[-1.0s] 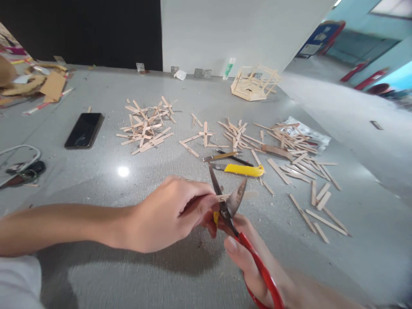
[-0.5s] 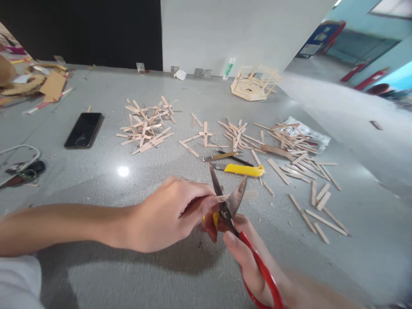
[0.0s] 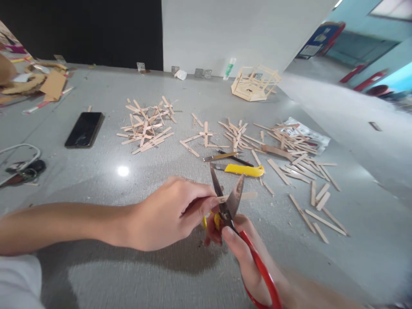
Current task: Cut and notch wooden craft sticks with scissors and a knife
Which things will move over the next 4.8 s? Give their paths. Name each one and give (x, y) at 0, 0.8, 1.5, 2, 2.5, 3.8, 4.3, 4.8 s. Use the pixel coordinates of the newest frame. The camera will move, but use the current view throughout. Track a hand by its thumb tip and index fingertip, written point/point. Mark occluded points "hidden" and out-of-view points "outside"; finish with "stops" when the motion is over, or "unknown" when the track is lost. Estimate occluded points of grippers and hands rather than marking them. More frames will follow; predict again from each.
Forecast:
red and yellow handled scissors: (232, 227) (230, 226) (231, 226) (230, 225) (228, 222) (231, 188) (226, 187) (222, 188)
notched wooden craft stick: (222, 199) (221, 200) (221, 199) (221, 198) (220, 192) (216, 190) (216, 197) (212, 198)
left hand: (218, 201)/(210, 230) (214, 201)/(198, 224) (214, 200)/(199, 224) (214, 199)/(197, 221) (211, 190)/(208, 211) (218, 195)/(209, 205) (216, 198)/(195, 219) (209, 201)/(214, 205)
right hand: (223, 223)/(222, 246) (221, 224)/(221, 246) (219, 222)/(219, 252) (221, 224)/(222, 245) (222, 221)/(217, 241) (221, 183)/(233, 192) (218, 189)/(230, 194) (215, 192)/(227, 195)

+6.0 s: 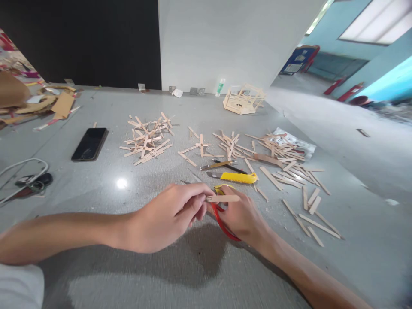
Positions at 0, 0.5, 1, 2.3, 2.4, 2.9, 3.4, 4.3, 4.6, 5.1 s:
red and yellow handled scissors: (216, 202) (215, 203) (233, 211) (227, 226) (227, 226) (227, 226) (228, 227) (227, 224) stops
notched wooden craft stick: (211, 199) (209, 197) (202, 168) (206, 175) (206, 175) (207, 176) (209, 181) (208, 175) stops
left hand: (205, 195)/(211, 215) (204, 194)/(215, 206) (196, 168)/(196, 172) (199, 172)/(198, 179) (200, 170)/(200, 179) (202, 171)/(200, 180) (204, 173)/(203, 183) (203, 170)/(202, 178) stops
right hand: (210, 201)/(218, 202) (212, 202)/(220, 204) (222, 213)/(219, 223) (207, 225)/(222, 243) (208, 226)/(223, 245) (209, 223)/(221, 245) (208, 226)/(222, 246) (207, 223)/(220, 239) stops

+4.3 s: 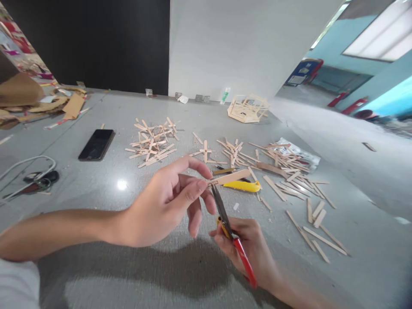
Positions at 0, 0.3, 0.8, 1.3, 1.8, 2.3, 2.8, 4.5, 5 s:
red and yellow handled scissors: (230, 232) (229, 231) (229, 232) (229, 232) (229, 230) (228, 230) (243, 221) (228, 246) (233, 250)
notched wooden craft stick: (215, 181) (215, 182) (215, 183) (215, 182) (213, 177) (211, 176) (214, 190) (216, 218) (219, 225)
left hand: (211, 177)/(209, 184) (210, 177)/(210, 183) (209, 178)/(210, 183) (210, 178)/(210, 185) (207, 173)/(209, 181) (206, 174)/(208, 181) (213, 188)/(215, 197) (225, 233)/(238, 185) (224, 236)/(239, 202)
right hand: (210, 230)/(222, 247) (211, 228)/(222, 246) (211, 227)/(221, 244) (211, 228)/(227, 247) (211, 227)/(225, 248) (213, 235)/(215, 240) (229, 224)/(221, 232) (228, 254)/(215, 265) (238, 271)/(216, 276)

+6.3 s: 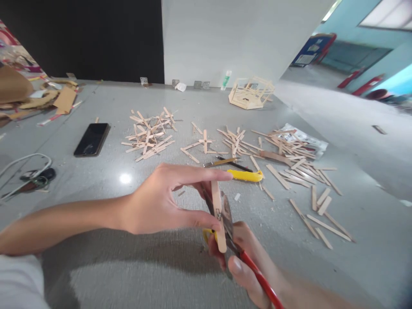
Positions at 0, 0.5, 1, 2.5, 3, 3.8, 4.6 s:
red and yellow handled scissors: (234, 248) (245, 233) (287, 186) (277, 185) stops
notched wooden craft stick: (219, 215) (213, 189) (203, 187) (198, 207) (205, 201) stops
yellow utility knife: (242, 175) (242, 175) (242, 175) (214, 196) (220, 199) stops
left hand: (225, 235)/(244, 184) (217, 187)/(216, 158) (203, 182)/(197, 182) (192, 204)/(191, 207) (193, 204)/(199, 190) (195, 214)/(200, 198) (195, 213)/(199, 198)
right hand: (228, 268)/(219, 261) (224, 237)/(237, 244) (274, 186)/(303, 204) (220, 207)/(209, 203) (230, 207)/(211, 194) (227, 205)/(209, 194) (232, 206)/(210, 195)

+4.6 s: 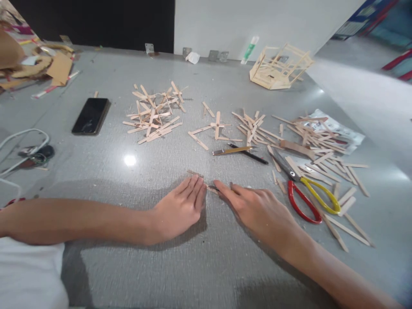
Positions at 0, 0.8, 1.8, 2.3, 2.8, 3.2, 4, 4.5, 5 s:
right hand: (240, 197)/(217, 184) (228, 198)/(214, 186) (236, 194)/(220, 182) (237, 197)/(217, 182) (234, 196)/(216, 184) (226, 194)/(215, 185) (237, 198)/(217, 184) (234, 196)/(215, 179) (235, 196)/(214, 184)

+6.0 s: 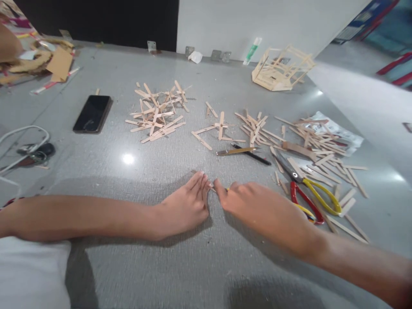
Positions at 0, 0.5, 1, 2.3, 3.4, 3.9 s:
red and yellow handled scissors: (301, 181) (301, 181) (301, 181) (301, 181) (320, 176) (278, 244)
notched wooden craft stick: (210, 187) (213, 190) (222, 198) (236, 209) (238, 179) (234, 162)
yellow utility knife: (243, 194) (248, 189) (253, 184) (287, 197) stops
left hand: (201, 205)/(209, 188) (201, 199)/(207, 186) (215, 194)/(217, 200) (247, 209)/(241, 213) (247, 201)/(247, 162) (232, 188)/(238, 127)

